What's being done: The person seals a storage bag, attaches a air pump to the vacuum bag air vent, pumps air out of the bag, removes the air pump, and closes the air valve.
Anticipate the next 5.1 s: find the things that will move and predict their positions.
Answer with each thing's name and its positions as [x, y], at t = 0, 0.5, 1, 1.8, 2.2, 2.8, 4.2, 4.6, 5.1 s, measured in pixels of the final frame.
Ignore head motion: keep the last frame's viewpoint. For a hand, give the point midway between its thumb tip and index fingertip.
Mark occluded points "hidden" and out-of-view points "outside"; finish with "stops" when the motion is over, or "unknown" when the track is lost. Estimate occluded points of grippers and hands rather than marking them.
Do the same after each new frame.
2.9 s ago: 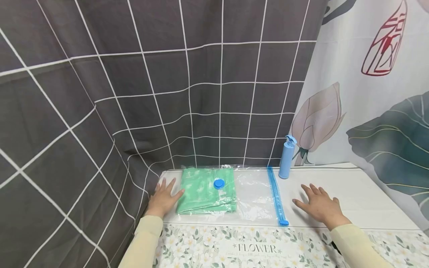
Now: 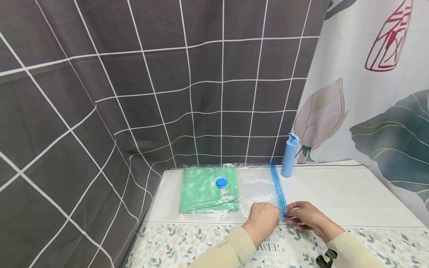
small blue zipper slider clip: [286, 217] [287, 215] [287, 211] [285, 205] [284, 204] [283, 201] [281, 197] stops
right hand: [289, 213] [290, 211] [290, 210] [289, 203] [288, 204] [286, 200] [285, 197] stops

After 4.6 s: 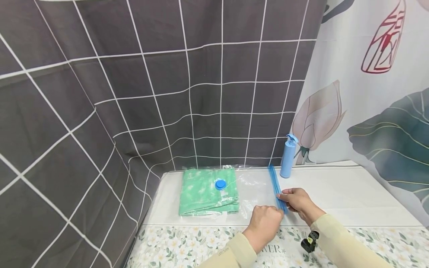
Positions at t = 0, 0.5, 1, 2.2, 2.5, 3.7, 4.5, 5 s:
small blue zipper slider clip: [280, 197] [279, 196] [279, 194] [278, 190] [277, 190] [277, 187] [274, 183] [275, 182]
right hand: [284, 197] [283, 195] [282, 194] [282, 190] [281, 189] [281, 187] [279, 183] [280, 182]

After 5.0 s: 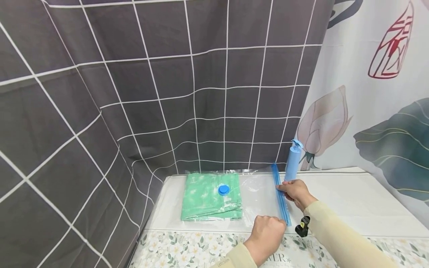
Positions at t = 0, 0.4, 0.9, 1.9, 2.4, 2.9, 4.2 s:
small blue zipper slider clip: [279, 188] [277, 187] [278, 186] [277, 183] [276, 182] [276, 180] [276, 178]
right hand: [284, 188] [283, 187] [283, 186] [282, 183] [281, 183] stops

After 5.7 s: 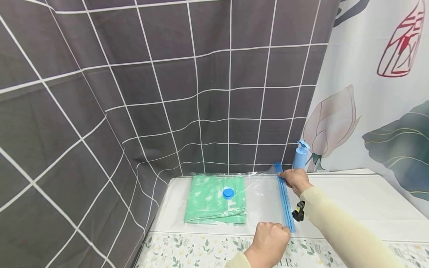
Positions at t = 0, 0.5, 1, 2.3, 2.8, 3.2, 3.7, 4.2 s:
small blue zipper slider clip: [281, 175] [281, 173] [280, 171] [281, 165] [281, 167] [284, 179] stops
left hand: [287, 237] [286, 236] [284, 236] [283, 238] [286, 239] [290, 239] [293, 244] [294, 246]
right hand: [285, 177] [287, 176] [286, 174] [287, 168] [285, 174] [286, 188] [289, 202] [288, 213]

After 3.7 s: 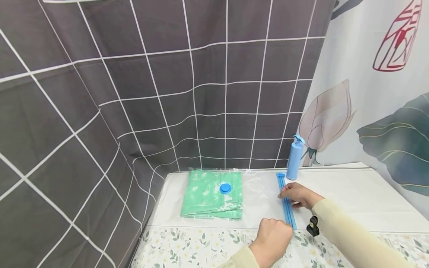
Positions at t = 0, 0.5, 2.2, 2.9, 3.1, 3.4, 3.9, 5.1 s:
left hand: [289, 237] [289, 239] [203, 190] [205, 191] stops
right hand: [285, 196] [284, 207] unknown

